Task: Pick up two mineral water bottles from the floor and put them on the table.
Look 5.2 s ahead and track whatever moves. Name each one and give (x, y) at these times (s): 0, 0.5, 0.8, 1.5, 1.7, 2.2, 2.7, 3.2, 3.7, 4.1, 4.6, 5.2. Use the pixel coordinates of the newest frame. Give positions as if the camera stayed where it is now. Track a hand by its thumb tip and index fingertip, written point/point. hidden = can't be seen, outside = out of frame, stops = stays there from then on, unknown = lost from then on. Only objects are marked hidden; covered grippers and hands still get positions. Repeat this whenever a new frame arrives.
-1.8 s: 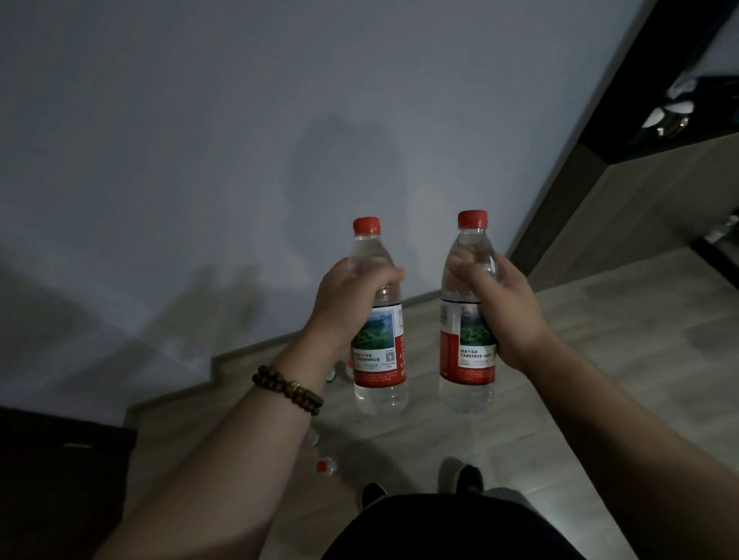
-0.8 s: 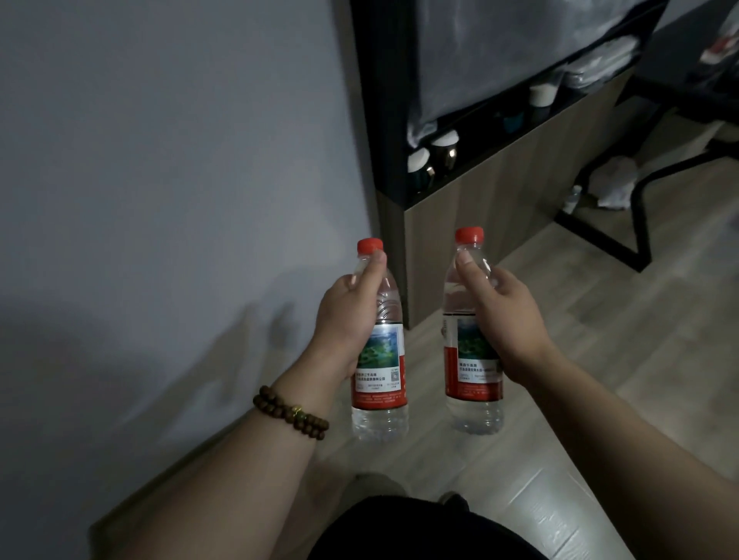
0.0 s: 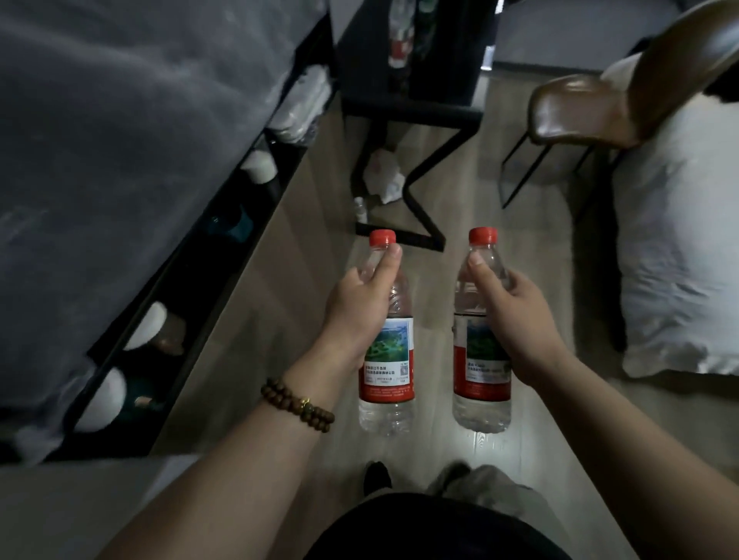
red-capped water bottle: (386, 335) (482, 166) (503, 96) (475, 6) (460, 1) outside outside outside outside outside outside outside
red-capped water bottle: (482, 331) (549, 161) (563, 89) outside outside outside outside outside outside outside outside hidden
left hand: (402, 248)/(399, 282) (497, 108)/(479, 147) (512, 42)/(494, 84) outside/(472, 1) outside/(451, 3) outside outside outside outside outside outside outside
right hand: (471, 257)/(464, 273) (548, 106)/(540, 131) (560, 37)/(549, 67) outside outside outside outside outside outside outside outside outside

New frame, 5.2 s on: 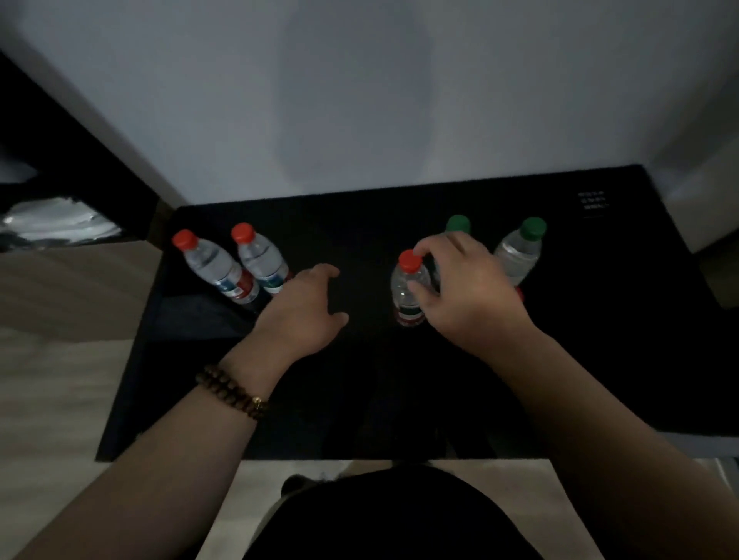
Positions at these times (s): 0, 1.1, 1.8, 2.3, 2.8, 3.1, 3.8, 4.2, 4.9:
left hand: (346, 316)/(334, 266) outside outside outside outside outside outside outside outside
right hand: (412, 284)/(419, 251) outside outside outside outside outside outside outside outside

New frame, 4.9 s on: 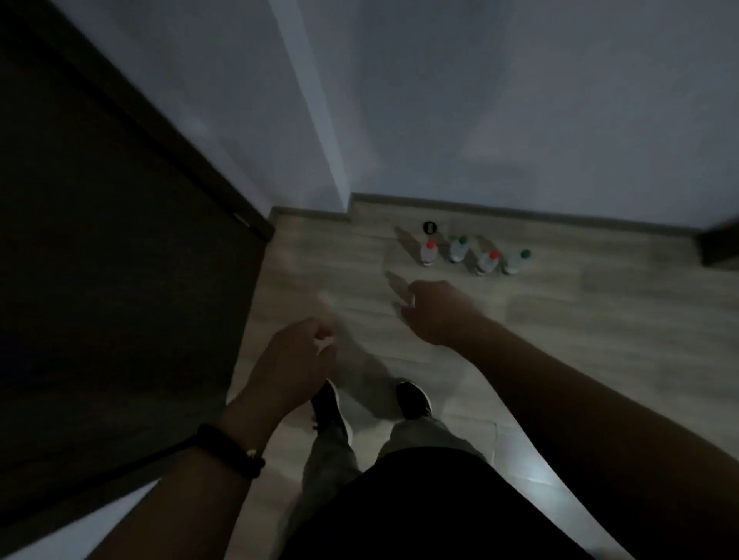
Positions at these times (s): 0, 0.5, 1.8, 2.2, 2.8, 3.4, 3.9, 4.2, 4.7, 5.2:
red-capped water bottle: (430, 332) (430, 332) (427, 330) (430, 347) (434, 359) (432, 372) (446, 368) (492, 384) outside outside
green-capped water bottle: (420, 300) (420, 300) (420, 300) (420, 300) (420, 300) (419, 300) (424, 315) (456, 306) (684, 363) outside
left hand: (332, 344)/(331, 331) (361, 343)/(364, 333) (387, 359)/(388, 359) (396, 350)/(397, 351) (416, 316)/(407, 303) (427, 299)/(419, 290) (434, 316)/(432, 304) (487, 285)/(481, 287) outside outside
right hand: (403, 304)/(409, 292) (429, 354)/(444, 342) (420, 327)/(433, 323) (429, 345)/(439, 340) (461, 350)/(456, 348) (455, 338)/(445, 343) (462, 321)/(455, 328) (527, 313)/(513, 323) outside outside

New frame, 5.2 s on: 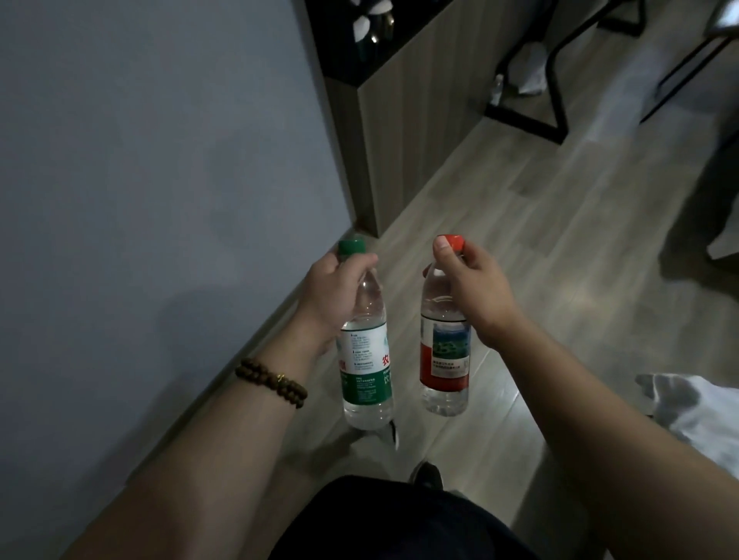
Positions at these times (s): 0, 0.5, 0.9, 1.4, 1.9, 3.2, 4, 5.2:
red-capped water bottle: (446, 328) (520, 159) (586, 58) outside outside outside outside outside
green-capped water bottle: (364, 336) (452, 148) (528, 51) outside outside outside outside outside
left hand: (375, 258)/(373, 272) (478, 91)/(468, 119) (555, 2)/(537, 36) outside outside outside outside outside
right hand: (438, 238)/(431, 256) (522, 97)/(513, 124) (586, 12)/(579, 37) outside outside outside outside outside

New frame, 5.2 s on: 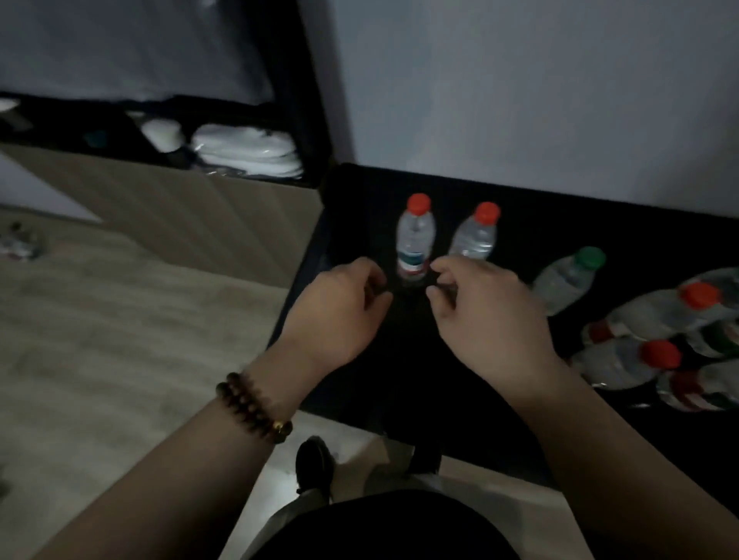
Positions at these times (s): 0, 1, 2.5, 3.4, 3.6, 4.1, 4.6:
left hand: (387, 297)/(380, 284) outside outside outside outside outside outside
right hand: (430, 289)/(429, 267) outside outside outside outside outside/(14, 235) outside/(9, 243)

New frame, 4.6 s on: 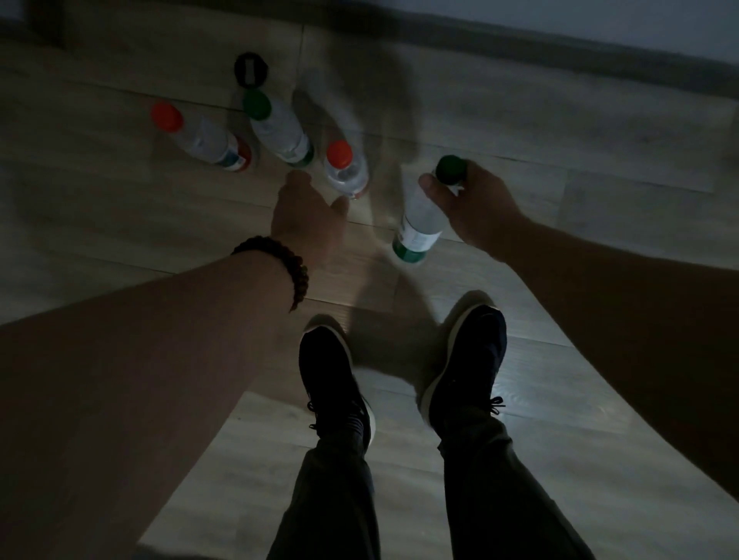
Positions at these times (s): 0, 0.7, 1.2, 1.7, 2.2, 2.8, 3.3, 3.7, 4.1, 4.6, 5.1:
green-capped water bottle: (426, 212) (432, 250) outside hidden hidden hidden hidden hidden hidden hidden hidden
red-capped water bottle: (345, 169) (355, 188) hidden hidden hidden hidden hidden hidden hidden hidden hidden
left hand: (343, 195)/(304, 173) (361, 158)/(345, 170) unknown
right hand: (423, 177)/(437, 174) (433, 201)/(444, 205) unknown

